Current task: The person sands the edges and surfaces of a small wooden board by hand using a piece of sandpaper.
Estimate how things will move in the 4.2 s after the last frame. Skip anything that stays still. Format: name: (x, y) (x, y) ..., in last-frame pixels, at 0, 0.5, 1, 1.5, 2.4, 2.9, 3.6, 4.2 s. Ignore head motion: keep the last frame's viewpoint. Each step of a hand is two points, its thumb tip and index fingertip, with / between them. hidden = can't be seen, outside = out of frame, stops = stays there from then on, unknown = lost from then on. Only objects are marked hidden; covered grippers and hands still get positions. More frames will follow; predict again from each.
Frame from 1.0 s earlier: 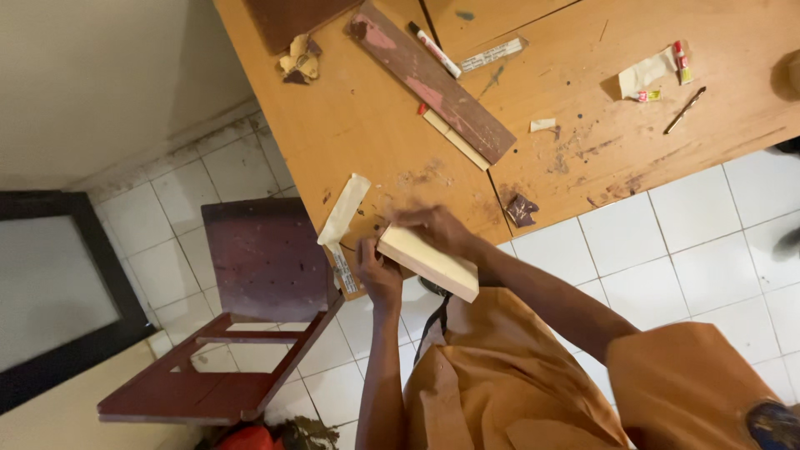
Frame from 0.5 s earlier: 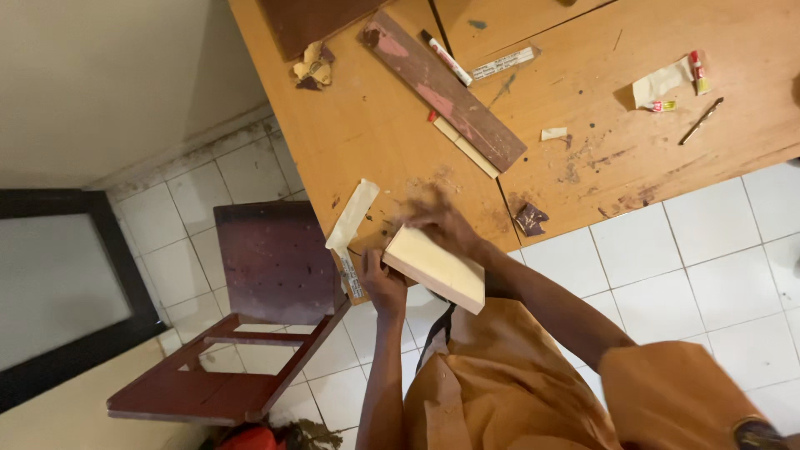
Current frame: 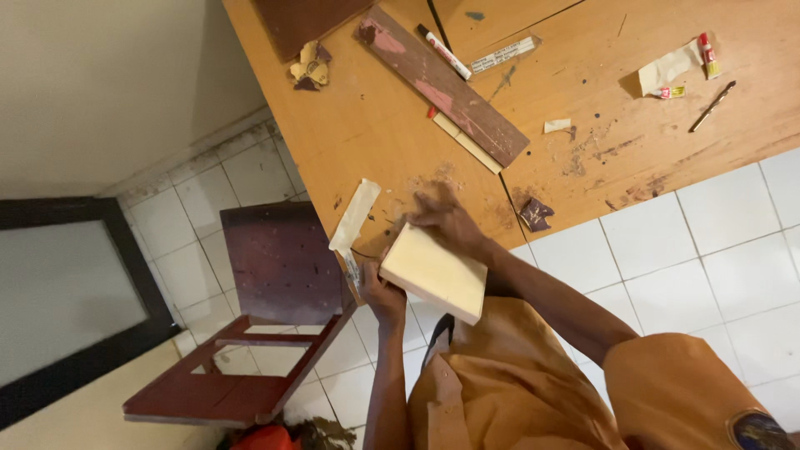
small pale wooden board with raised rim: (434, 273) (424, 287) (430, 285) (433, 289) (414, 282) (416, 303) (436, 418) (452, 433)
left hand: (389, 256)/(389, 264) (382, 275)/(379, 285) (381, 280)/(382, 295) (380, 283)/(379, 296) (367, 288)/(364, 298) (350, 337)/(340, 326) outside/(334, 437) (355, 437)/(363, 415)
right hand: (417, 232)/(409, 231) (407, 242)/(399, 231) (409, 248)/(400, 246) (408, 247)/(400, 242) (433, 190)/(421, 172) (422, 275)/(415, 281) (459, 317)/(445, 303) (478, 334)/(470, 332)

